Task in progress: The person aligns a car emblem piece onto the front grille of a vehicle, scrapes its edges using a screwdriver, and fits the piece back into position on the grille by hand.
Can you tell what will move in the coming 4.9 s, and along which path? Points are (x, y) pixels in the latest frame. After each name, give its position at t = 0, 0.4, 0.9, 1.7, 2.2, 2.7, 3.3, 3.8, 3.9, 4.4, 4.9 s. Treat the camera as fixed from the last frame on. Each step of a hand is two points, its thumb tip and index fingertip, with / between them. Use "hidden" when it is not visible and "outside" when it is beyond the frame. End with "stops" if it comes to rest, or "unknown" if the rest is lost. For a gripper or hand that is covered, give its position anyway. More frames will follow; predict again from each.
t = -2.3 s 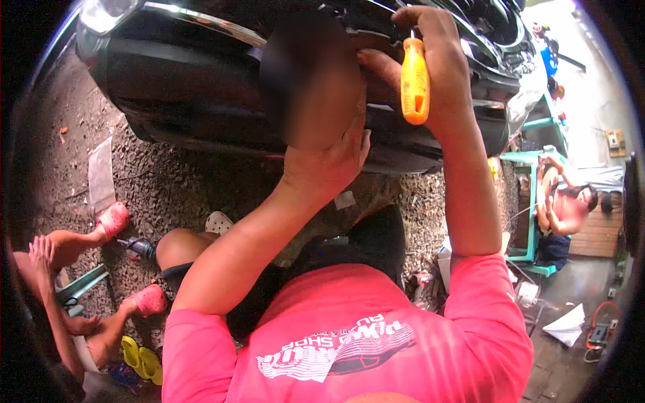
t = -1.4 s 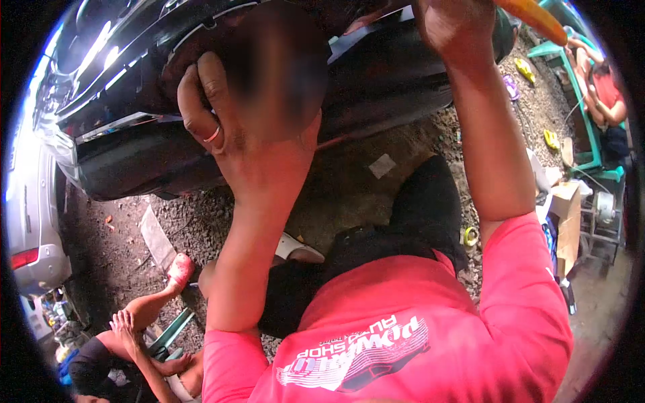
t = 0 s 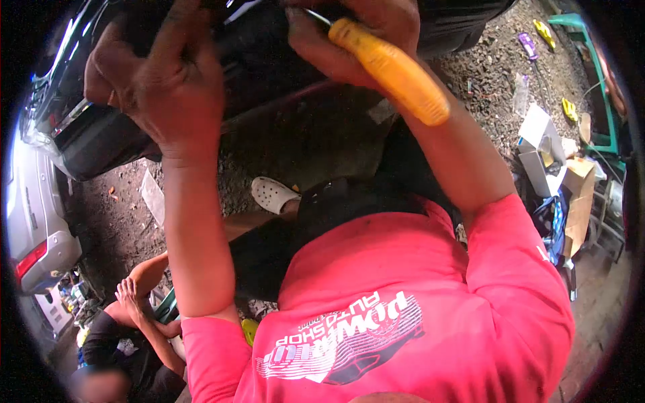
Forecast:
yellow-handled screwdriver: (378, 58) (374, 40) (368, 33) (364, 26) (365, 26) (367, 23) (368, 22) (364, 26) (367, 23) (364, 27) (370, 21)
dark oval notched emblem plate: (161, 30) (153, 21) outside outside outside outside (172, 6) stops
left hand: (178, 29)/outside (206, 17)/outside (220, 13)/outside (219, 17)/outside (219, 15)/outside (220, 14)/outside (215, 21)/outside stops
right hand: (302, 4)/outside outside outside outside outside outside outside outside outside outside outside

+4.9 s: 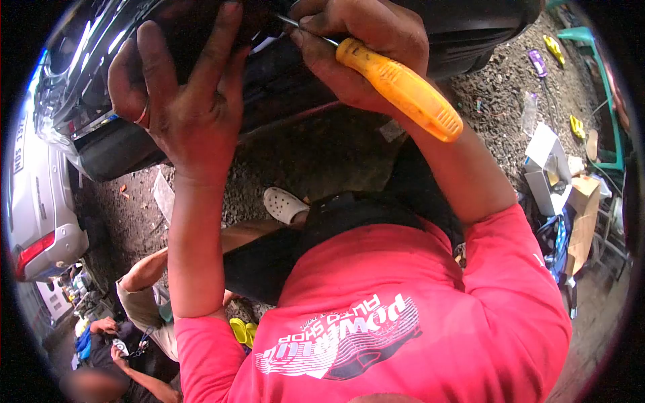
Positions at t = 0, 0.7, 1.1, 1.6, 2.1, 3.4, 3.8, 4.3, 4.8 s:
yellow-handled screwdriver: (383, 75) (416, 66) (410, 31) (403, 21) (406, 16) (410, 10) (405, 18) outside outside
left hand: (238, 55)/(233, 17) (233, 52)/(229, 16) (236, 51)/(233, 14) (230, 50)/(233, 14) (228, 52)/(235, 13) (227, 53)/(234, 12) (223, 54)/(236, 8) (219, 57)/(234, 3) (220, 61)/(225, 6)
right hand: (304, 25)/(321, 29) (315, 15)/(336, 19) outside outside outside outside outside outside outside

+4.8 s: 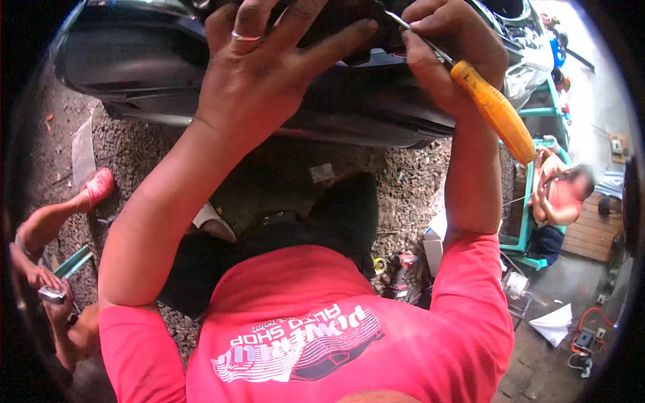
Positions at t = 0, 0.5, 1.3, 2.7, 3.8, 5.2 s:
yellow-handled screwdriver: (481, 94) (456, 106) (359, 111) (423, 108) (406, 90) outside
dark oval notched emblem plate: (317, 22) (305, 14) (282, 22) (303, 20) (298, 10) (309, 17)
left hand: (318, 52)/(374, 31) (320, 56)/(370, 32) (313, 60)/(326, 34) (326, 61)/(352, 38) (321, 58)/(345, 41) (329, 51)/outside
right hand: (411, 35)/(422, 33) (397, 29)/(409, 24) (322, 22)/(328, 17) (384, 21)/(397, 23) (355, 4)/(365, 2) outside

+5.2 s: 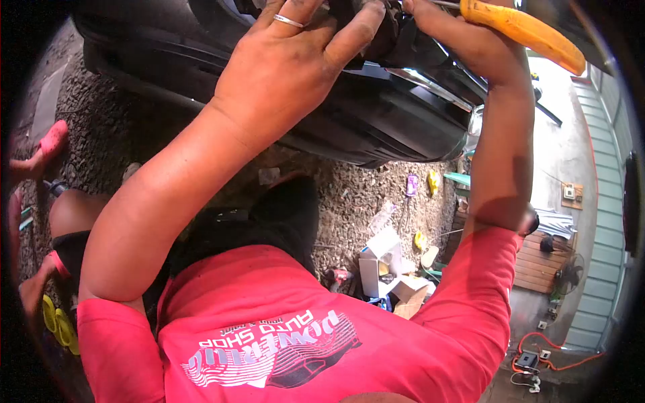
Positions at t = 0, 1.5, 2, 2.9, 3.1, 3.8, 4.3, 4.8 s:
yellow-handled screwdriver: (509, 23) (499, 56) (495, 53) (489, 44) (488, 47) (487, 44) (482, 0) outside
dark oval notched emblem plate: (333, 12) (334, 9) (327, 6) outside outside outside outside outside
left hand: (338, 46)/(371, 8) (335, 42)/(369, 11) (334, 42)/(369, 10) (322, 43)/(393, 10) (320, 44)/(393, 9) (323, 44)/(387, 11) (326, 48)/(383, 13) (328, 49)/(381, 17)
right hand: (412, 5)/(424, 2) (416, 17)/(434, 20) (418, 12)/(430, 14) (411, 1)/outside (409, 1)/outside outside outside outside

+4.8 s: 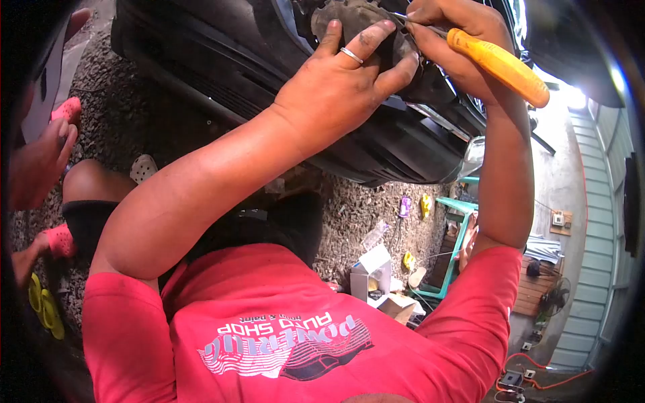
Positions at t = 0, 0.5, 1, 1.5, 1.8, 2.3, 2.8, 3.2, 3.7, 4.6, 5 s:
yellow-handled screwdriver: (487, 56) (486, 63) (488, 68) (481, 55) (524, 120) (460, 152) (472, 139) (469, 141) (466, 140) (512, 131) hidden
dark oval notched emblem plate: (363, 36) (362, 37) (364, 34) (364, 35) (367, 41) (372, 59) (371, 57) (372, 59) (372, 58) (386, 64) (307, 171)
left hand: (368, 83)/(413, 64) (369, 82)/(412, 64) (368, 83)/(414, 64) (367, 81)/(414, 64) (365, 79)/(417, 63) (364, 89)/(409, 73) (362, 80)/(404, 66) (371, 83)/(414, 71) (365, 86)/(410, 71) (371, 40)/(388, 13) (309, 134)/(302, 122)
right hand: (424, 28)/(428, 24) (424, 33)/(431, 29) (428, 37)/(439, 36) (430, 30)/(435, 29) (468, 72)/(474, 70) (434, 102)/(443, 101) (440, 91)/(448, 95) (438, 95)/(448, 99) (438, 96)/(445, 102) (508, 141)/(509, 143) (492, 138)/(494, 137)

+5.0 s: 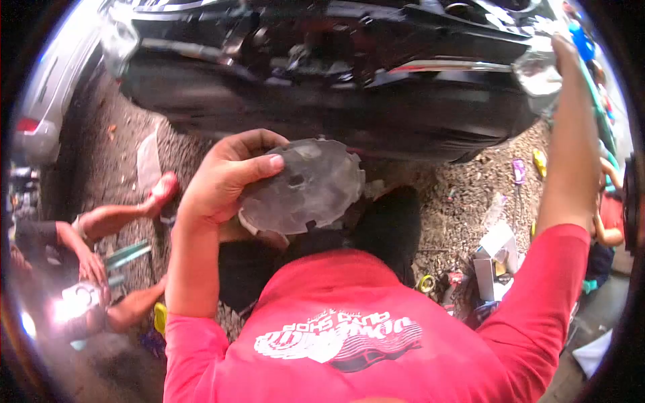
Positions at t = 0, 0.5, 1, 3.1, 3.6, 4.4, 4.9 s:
dark oval notched emblem plate: (302, 186) (276, 248) (261, 259) hidden hidden (302, 68) (296, 51)
left hand: (282, 160)/(287, 148) (254, 233)/(264, 221) (243, 247)/(251, 239) (312, 48)/(316, 31) (299, 34)/(300, 19) (251, 66)/(225, 51) (270, 73)/(224, 61)
right hand: (550, 54)/(552, 52) (538, 48)/(541, 44) (532, 41)/(535, 35) (472, 23)/outside (360, 65)/(373, 23) (356, 62)/(361, 37) (356, 61)/(363, 42)

